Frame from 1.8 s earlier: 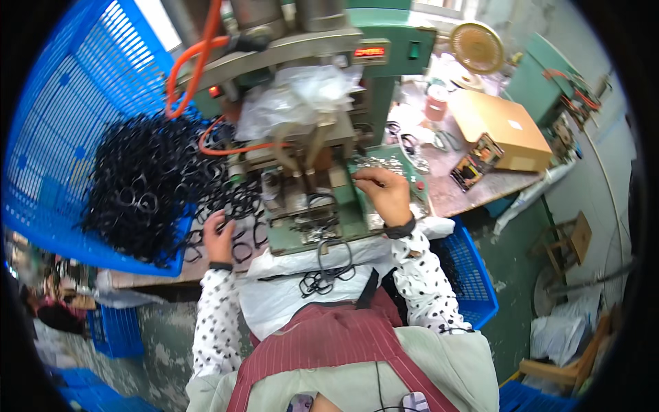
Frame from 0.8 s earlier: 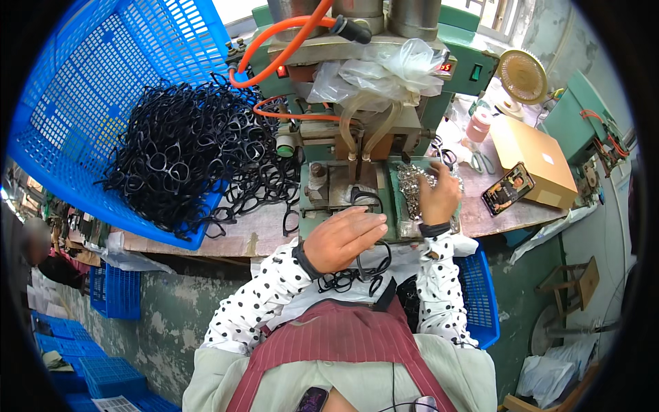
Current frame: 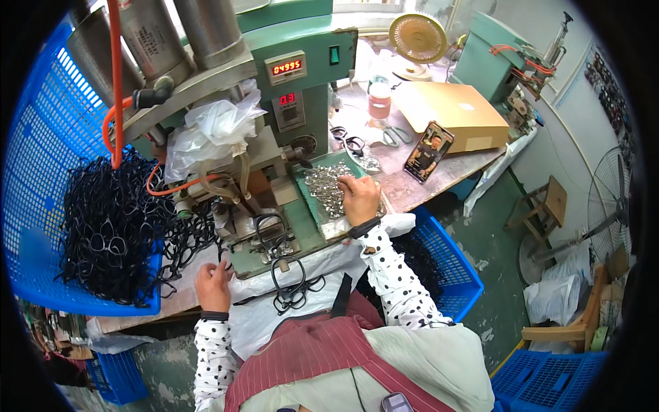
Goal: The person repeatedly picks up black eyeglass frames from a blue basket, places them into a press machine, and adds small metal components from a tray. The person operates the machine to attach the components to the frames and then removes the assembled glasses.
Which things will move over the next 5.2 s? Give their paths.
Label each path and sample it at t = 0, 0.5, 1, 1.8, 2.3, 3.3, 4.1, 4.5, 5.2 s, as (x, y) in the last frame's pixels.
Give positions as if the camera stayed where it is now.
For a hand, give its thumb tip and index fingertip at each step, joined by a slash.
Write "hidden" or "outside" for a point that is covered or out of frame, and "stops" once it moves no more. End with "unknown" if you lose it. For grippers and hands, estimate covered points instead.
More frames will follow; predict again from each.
black eyeglass frame: hidden hidden (215, 236) (224, 222) (304, 247) (306, 242) (295, 243) hidden hidden
black eyeglass frame: hidden hidden hidden hidden hidden (202, 246) (196, 247) (288, 252) (286, 249)
left hand: (227, 275)/(223, 261) (206, 259)/(201, 257) (217, 244)/(215, 248) (209, 224)/(205, 206) (286, 259)/(296, 242) (206, 239)/(192, 237) (198, 246)/(189, 233) (282, 261)/(294, 247) (278, 269)/(276, 251)
right hand: (341, 184)/(342, 183) (349, 183)/(347, 178) (289, 207)/(283, 198) (263, 208)/(278, 177) (358, 191)/(366, 180) (355, 180)/(353, 178) (269, 208)/(278, 184) (294, 185)/(303, 161) (348, 177)/(349, 176)

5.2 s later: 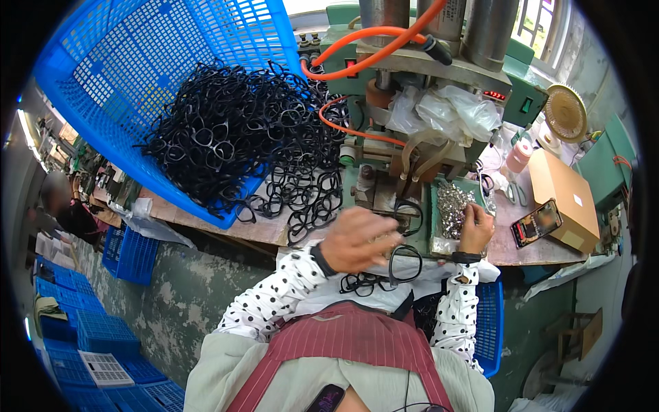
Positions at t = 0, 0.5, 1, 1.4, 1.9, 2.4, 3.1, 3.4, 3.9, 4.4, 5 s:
black eyeglass frame: hidden (270, 196) (297, 173) (350, 208) (402, 243) (404, 240) (402, 241) (402, 241) (397, 244) hidden hidden
black eyeglass frame: hidden hidden hidden hidden hidden hidden hidden (293, 177) (355, 217) (326, 153) (402, 242)
left hand: (384, 254)/(398, 238) (261, 183)/(271, 191) (306, 176)/(293, 156) (358, 211)/(358, 189) (394, 249)/(419, 237) (396, 262)/(414, 243) (290, 177)/(296, 171) (303, 174)/(300, 171) (366, 219)/(374, 208) (339, 162)/(344, 148) (394, 249)/(418, 238)
right hand: (467, 207)/(468, 206) (467, 207)/(470, 203) (429, 202)/(427, 190) (404, 197)/(420, 177) (465, 208)/(474, 200) (464, 208)/(468, 209) (458, 206)/(459, 202) (431, 205)/(430, 196) (406, 194)/(425, 176) (400, 194)/(422, 173) (466, 229)/(475, 227)

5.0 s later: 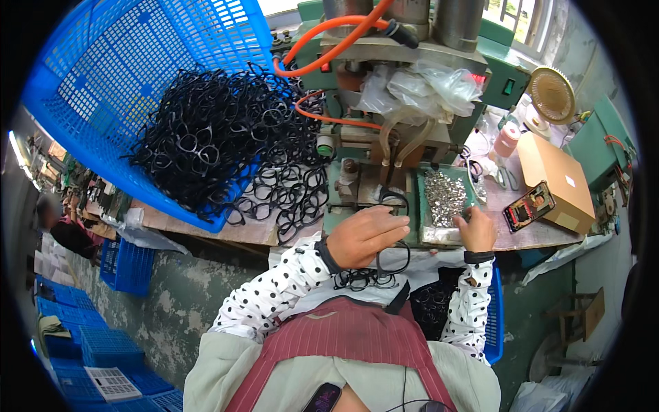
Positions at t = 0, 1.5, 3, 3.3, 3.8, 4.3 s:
black eyeglass frame: hidden (297, 189) (320, 152) (321, 151) (319, 153) (390, 234)
left hand: (383, 241)/(406, 229) (301, 190)/(301, 181) (324, 153)/(324, 144) (323, 153)/(323, 144) (324, 153)/(324, 144) (380, 241)/(407, 231)
right hand: (458, 217)/(467, 214) (432, 187)/(434, 184) (393, 190)/(397, 185) (396, 189)/(402, 184) (380, 187)/(405, 170) (449, 186)/(463, 174)

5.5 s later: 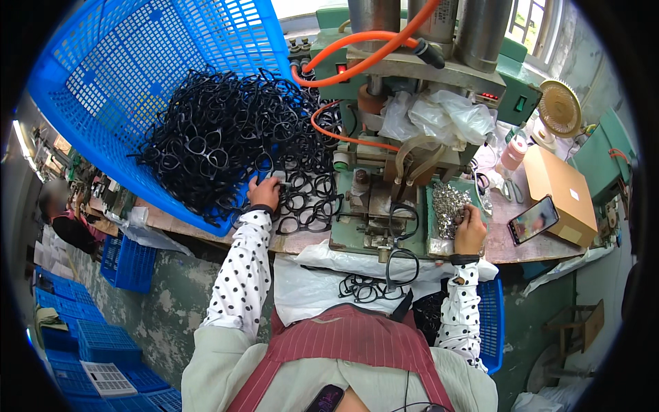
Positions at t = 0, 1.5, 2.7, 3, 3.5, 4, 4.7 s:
black eyeglass frame: (267, 175) (401, 246) (401, 245) (401, 245) (407, 240) (423, 223) (423, 223)
black eyeglass frame: hidden hidden hidden (305, 199) (352, 211) (403, 242) (415, 248)
left hand: (277, 188)/(277, 181) (396, 255)/(414, 241) (298, 193)/(296, 202) (301, 198)/(304, 194) (341, 207)/(347, 195) (392, 252)/(414, 243) (311, 185)/(311, 173)
right hand: (464, 211)/(464, 207) (464, 204)/(471, 198) (456, 211)/(456, 209) (434, 207)/(434, 198) (397, 200)/(413, 181) (462, 206)/(471, 198) (446, 213)/(451, 213)

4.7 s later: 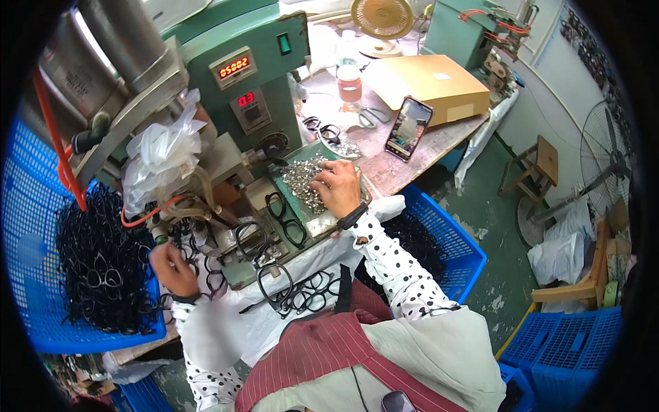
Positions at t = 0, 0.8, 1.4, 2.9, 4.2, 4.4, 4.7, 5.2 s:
black eyeglass frame: hidden (172, 306) (160, 266) (262, 271) (262, 271) hidden hidden hidden
black eyeglass frame: hidden hidden hidden (170, 259) (212, 272) (266, 267) (275, 258) (278, 255)
left hand: (178, 257)/(172, 246) (168, 298)/(161, 290) (164, 259)/(162, 244) (165, 252)/(171, 254) (218, 271)/(209, 258) (264, 277)/(266, 261) (271, 269)/(276, 250) (256, 275)/(250, 261)
right hand: (311, 186)/(316, 183) (305, 181)/(305, 178) (246, 222)/(250, 194) (323, 176)/(323, 171) (241, 221)/(248, 186) (256, 205)/(261, 174) (325, 176)/(327, 163) (328, 172)/(328, 170)

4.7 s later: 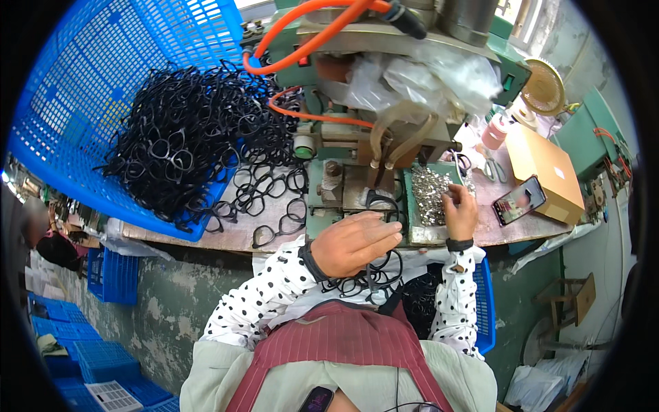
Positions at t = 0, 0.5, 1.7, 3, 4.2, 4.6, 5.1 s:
black eyeglass frame: hidden hidden (302, 198) (370, 237) (380, 241) (375, 243) hidden
black eyeglass frame: hidden hidden hidden hidden (264, 176) (304, 176) (371, 231)
left hand: (375, 248)/(399, 236) (352, 244)/(360, 229) (307, 199)/(305, 189) (332, 244)/(340, 231) (266, 177)/(266, 170) (297, 173)/(298, 159) (363, 225)/(369, 215)
right hand: (443, 197)/(451, 188) (447, 195)/(448, 194) (388, 198)/(391, 185) (440, 198)/(441, 194) (393, 202)/(395, 189) (367, 190)/(387, 169) (387, 184)/(407, 159)

